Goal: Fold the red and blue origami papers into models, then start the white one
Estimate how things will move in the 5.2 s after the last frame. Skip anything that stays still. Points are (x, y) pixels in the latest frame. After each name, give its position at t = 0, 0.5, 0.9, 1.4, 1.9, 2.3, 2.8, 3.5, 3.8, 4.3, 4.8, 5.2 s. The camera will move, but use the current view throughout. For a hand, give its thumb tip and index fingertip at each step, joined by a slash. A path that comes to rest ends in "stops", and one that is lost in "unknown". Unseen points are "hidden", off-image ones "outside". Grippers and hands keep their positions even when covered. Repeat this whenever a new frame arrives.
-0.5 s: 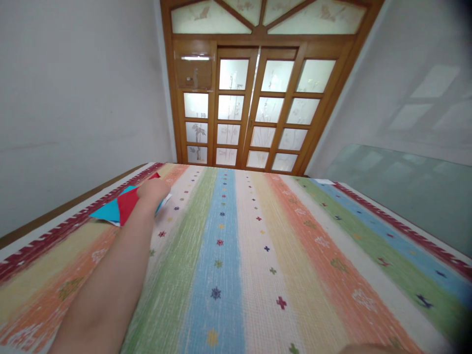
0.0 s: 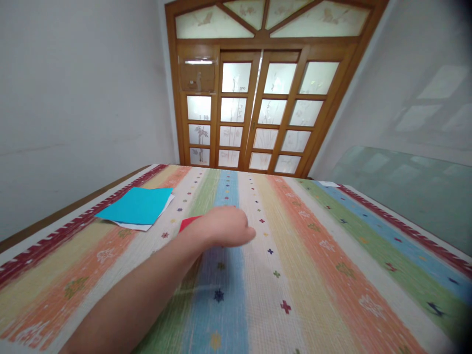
red origami paper: (189, 226) (229, 248) (228, 253) (230, 250) (230, 246) (230, 242) (241, 264) (243, 282) (242, 283) (242, 285) (241, 291) (240, 291)
left hand: (254, 231)/(236, 240) (227, 212)/(222, 211) (224, 215)/(219, 209) (218, 212)/(214, 205) (213, 209)/(211, 209) (216, 212)/(215, 208) (233, 253)/(238, 238) (239, 273)/(243, 266) (238, 275)/(242, 255) (235, 275)/(239, 254) (239, 281)/(237, 279) (236, 281)/(233, 282)

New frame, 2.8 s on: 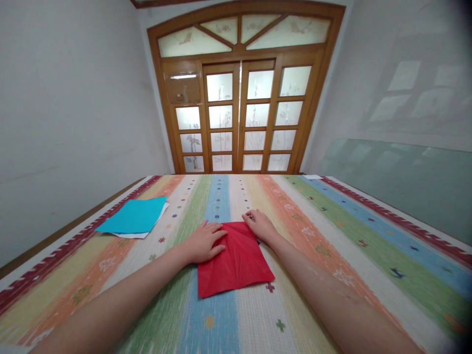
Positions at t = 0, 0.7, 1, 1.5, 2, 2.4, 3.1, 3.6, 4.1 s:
red origami paper: (234, 258) (235, 272) (233, 273) (234, 275) (232, 279) stops
left hand: (224, 248)/(229, 235) (229, 264)/(234, 258) (230, 266)/(233, 248) (227, 266)/(230, 248) (229, 270)/(228, 269) (227, 270)/(225, 272) (223, 271)/(234, 255) (228, 274)/(234, 262) (226, 267)/(228, 266)
right hand: (244, 216)/(246, 219) (248, 219)/(244, 224) (248, 232)/(244, 225) (248, 242)/(242, 230) (245, 246)/(246, 218) (249, 244)/(246, 219) (247, 244)/(245, 220) (249, 243)/(247, 221) (247, 243)/(247, 242)

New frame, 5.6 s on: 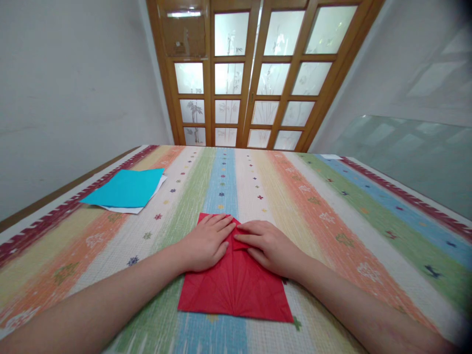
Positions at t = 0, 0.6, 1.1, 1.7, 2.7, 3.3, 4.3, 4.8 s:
left hand: (229, 244)/(238, 227) (231, 247)/(238, 227) (232, 247)/(238, 227) (234, 243)/(240, 228) (238, 242)/(239, 229) (236, 243)/(240, 223) (234, 239)/(235, 222) (226, 231)/(225, 228)
right hand: (247, 245)/(232, 239) (243, 252)/(234, 246) (245, 251)/(236, 247) (245, 250)/(239, 250) (248, 247)/(237, 243) (257, 250)/(250, 253) (240, 339)/(236, 326) (239, 300)/(226, 300)

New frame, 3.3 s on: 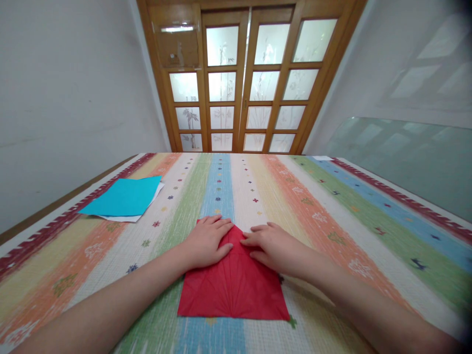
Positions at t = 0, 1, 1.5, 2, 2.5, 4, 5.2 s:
red origami paper: (232, 273) (229, 270) (225, 268) (248, 249) (246, 240) (241, 232) (243, 234)
left hand: (233, 246)/(236, 226) (231, 242)/(231, 225) (222, 235)/(221, 232) (226, 229)/(220, 253) (216, 235)/(228, 236) (233, 263)/(245, 260) (238, 279)/(249, 264)
right hand: (252, 252)/(246, 255) (237, 338)/(233, 325) (236, 301)/(223, 301) unknown

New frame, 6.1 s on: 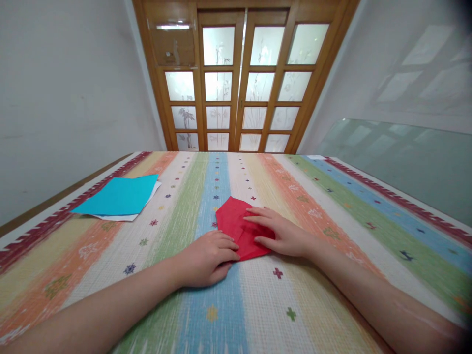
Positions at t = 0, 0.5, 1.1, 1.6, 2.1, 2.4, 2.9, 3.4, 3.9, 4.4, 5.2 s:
red origami paper: (243, 230) (270, 282) (264, 290) (262, 298) (262, 300) (262, 300) (265, 299) (265, 299) (265, 300) (262, 305) (259, 300)
left hand: (230, 267)/(243, 263) (221, 251)/(231, 263) (223, 247)/(229, 248) (231, 252)/(227, 250) (231, 251)/(232, 250) (231, 254)/(237, 253) (231, 255)/(237, 252) (231, 255)/(236, 252) (230, 257)/(237, 255) (235, 261)/(236, 259) (235, 274)/(239, 258)
right hand: (258, 239)/(244, 221) (253, 236)/(240, 223) (255, 243)/(246, 241) (251, 254)/(242, 255) (252, 255)/(244, 264) (251, 256)/(243, 265) (253, 251)/(244, 252) (253, 252)/(244, 253) (253, 252)/(245, 256) (277, 282)/(253, 262) (281, 282)/(259, 267)

